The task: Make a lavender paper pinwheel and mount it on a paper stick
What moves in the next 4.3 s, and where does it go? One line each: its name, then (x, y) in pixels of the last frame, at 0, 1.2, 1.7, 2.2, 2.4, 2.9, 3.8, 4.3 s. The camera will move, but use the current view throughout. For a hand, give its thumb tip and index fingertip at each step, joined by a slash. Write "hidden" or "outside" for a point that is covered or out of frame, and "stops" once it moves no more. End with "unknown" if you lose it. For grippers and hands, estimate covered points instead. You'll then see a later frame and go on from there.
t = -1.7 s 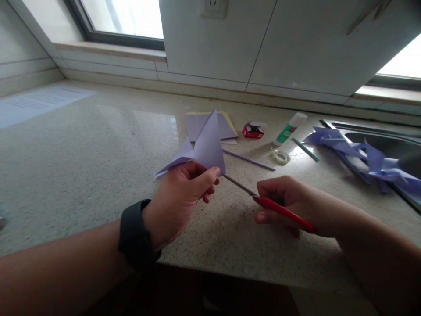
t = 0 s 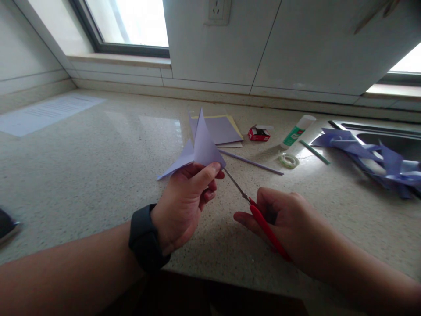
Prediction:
lavender pinwheel paper with diagonal cuts: (199, 149) (201, 150) (211, 157) stops
red-handled scissors: (251, 204) (265, 184) (279, 215) (276, 212) (275, 211) (275, 210) (275, 212) (279, 215)
left hand: (225, 163)/(219, 172) (228, 166)/(219, 176) (235, 180)/(230, 190) (236, 183)/(229, 192) (235, 183)/(229, 192) (236, 183)/(229, 194) (236, 185)/(229, 195) (236, 181)/(229, 191)
right hand: (232, 215)/(266, 225) (256, 195)/(279, 196) (279, 244)/(299, 225) (281, 243)/(296, 225) (281, 243)/(294, 224) (277, 241)/(294, 224) (278, 242)/(295, 224) (285, 249)/(300, 227)

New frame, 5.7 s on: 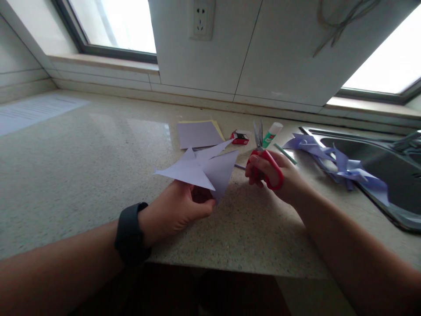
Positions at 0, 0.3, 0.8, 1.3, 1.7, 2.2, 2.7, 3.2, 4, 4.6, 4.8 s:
lavender pinwheel paper with diagonal cuts: (201, 169) (202, 172) (212, 179) (208, 152) (211, 163) (206, 164) (201, 163) (199, 165) stops
red-handled scissors: (261, 153) (259, 150) (264, 149) (264, 153) (247, 168) (248, 170) (252, 171) (249, 180) (244, 170) (239, 171) (240, 170)
left hand: (218, 203)/(219, 187) (218, 208)/(221, 192) (212, 223)/(221, 208) (208, 195)/(225, 160) (214, 175)/(215, 175) (229, 174)/(233, 188) (219, 176)/(214, 187) (217, 177)/(215, 187) (221, 179)/(214, 186) stops
right hand: (248, 156)/(252, 169) (247, 153)/(247, 164) (246, 160)/(253, 164) (239, 164)/(246, 163) (226, 183)/(242, 180) (226, 184)/(239, 181) (229, 188)/(239, 180) (222, 195)/(236, 185) (221, 184)/(236, 176) (218, 193)/(230, 175) (218, 188)/(231, 174)

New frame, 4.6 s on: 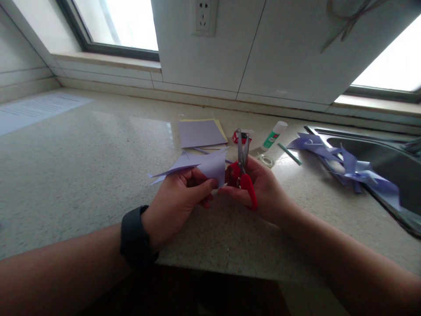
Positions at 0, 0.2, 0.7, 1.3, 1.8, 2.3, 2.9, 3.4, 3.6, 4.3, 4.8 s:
lavender pinwheel paper with diagonal cuts: (197, 164) (197, 164) (194, 165) (196, 165) (196, 165) (188, 160) stops
red-handled scissors: (241, 171) (242, 170) (243, 170) (242, 171) (248, 173) (247, 204) (244, 203) stops
left hand: (219, 181)/(210, 189) (221, 180)/(213, 188) (223, 177)/(218, 188) (223, 181)/(219, 192) (221, 178)/(215, 188) (212, 170)/(206, 181) stops
right hand: (219, 193)/(231, 175) (219, 189)/(232, 174) (220, 187)/(234, 176) (222, 189)/(233, 178) (230, 193)/(242, 184) (241, 229)/(259, 219) (236, 228)/(255, 218) (235, 229)/(256, 218) (234, 226)/(255, 217) (235, 225)/(254, 218) (231, 221)/(253, 217)

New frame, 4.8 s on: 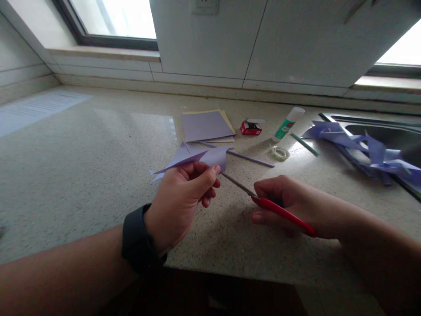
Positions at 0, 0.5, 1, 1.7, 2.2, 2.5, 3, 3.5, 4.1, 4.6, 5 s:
lavender pinwheel paper with diagonal cuts: (197, 156) (196, 156) (196, 156) (193, 150) (195, 148) (195, 148) (195, 149) (194, 149) (195, 149) (194, 150) (201, 150)
red-handled scissors: (257, 199) (257, 198) (257, 198) (243, 200) (243, 198) (243, 197) (244, 197) (243, 196) (243, 195) (250, 187) (256, 177)
left hand: (224, 166)/(217, 179) (224, 165)/(216, 178) (225, 167)/(216, 179) (216, 152)/(212, 168) (221, 155)/(213, 169) (220, 154)/(214, 167) (221, 155)/(215, 169) (221, 154)/(215, 169) (220, 155)/(215, 168) (218, 155)/(212, 171) (222, 157)/(217, 172)
right hand: (246, 221)/(270, 215) (247, 224)/(270, 215) (246, 220)/(272, 213) (224, 210)/(250, 218) (224, 210)/(251, 218) (227, 209)/(253, 217) (228, 205)/(254, 218) (227, 205)/(253, 218) (227, 204)/(256, 216) (243, 193)/(265, 208) (238, 186)/(266, 196)

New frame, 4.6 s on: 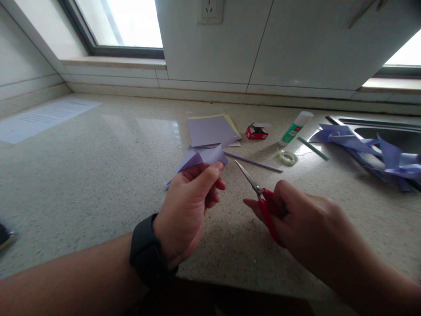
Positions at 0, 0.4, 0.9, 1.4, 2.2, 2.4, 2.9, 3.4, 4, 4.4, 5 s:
lavender pinwheel paper with diagonal cuts: (203, 156) (209, 156) (230, 171) (233, 166) (227, 169) (221, 168) (219, 167) (222, 168) (224, 169) (218, 167) (225, 172)
red-handled scissors: (260, 194) (266, 184) (280, 158) (290, 155) (276, 157) (286, 169) (291, 217) (288, 216) (292, 219) (301, 216) (298, 218)
left hand: (227, 162)/(221, 178) (231, 164)/(227, 179) (250, 191)/(242, 192) (261, 209)/(255, 192) (259, 207)/(256, 190) (251, 203)/(246, 192) (245, 198)/(238, 194) (246, 202)/(238, 197) (248, 197)/(241, 191) (240, 190)/(239, 197) (243, 196)/(247, 206)
right hand: (253, 200)/(277, 216) (248, 193)/(276, 204) (254, 171)/(260, 179) (254, 174)/(270, 173) (251, 171)/(264, 176) (268, 189)/(284, 194) (317, 250)/(310, 241) (312, 250)/(310, 244) (324, 264)/(311, 239) (346, 262)/(309, 234) (343, 263)/(301, 231)

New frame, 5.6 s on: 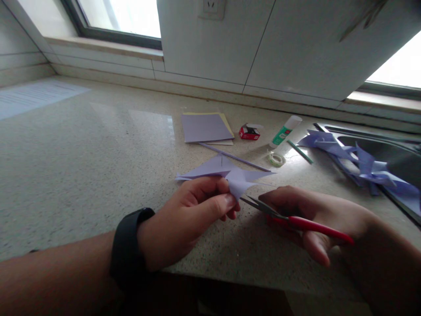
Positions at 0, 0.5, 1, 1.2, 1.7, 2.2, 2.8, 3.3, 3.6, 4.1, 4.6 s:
lavender pinwheel paper with diagonal cuts: (225, 172) (223, 174) (222, 173) (222, 172) (213, 166) (222, 160) (231, 145) (221, 151) (221, 152) (221, 154) (217, 149)
red-handled scissors: (283, 219) (286, 222) (300, 227) (315, 179) (285, 175) (292, 163) (283, 151) (293, 151) (292, 151) (295, 153) (291, 183)
left hand: (240, 200)/(239, 212) (238, 206)/(242, 221) (236, 202)/(235, 213) (237, 198)/(238, 211) (245, 189)/(243, 205) (236, 167)/(246, 180) (251, 161)/(242, 168) (252, 165)/(243, 176) (255, 168)/(247, 179) (255, 168)/(244, 184) (243, 161)/(234, 172)
right hand: (310, 262)/(284, 229) (312, 265)/(286, 232) (354, 302)/(311, 237) (288, 217)/(286, 202) (244, 191)/(261, 179) (254, 177)/(267, 170) (248, 170)/(264, 161) (250, 169)/(268, 166) (248, 170)/(265, 165) (249, 170)/(266, 165) (300, 202)/(300, 209)

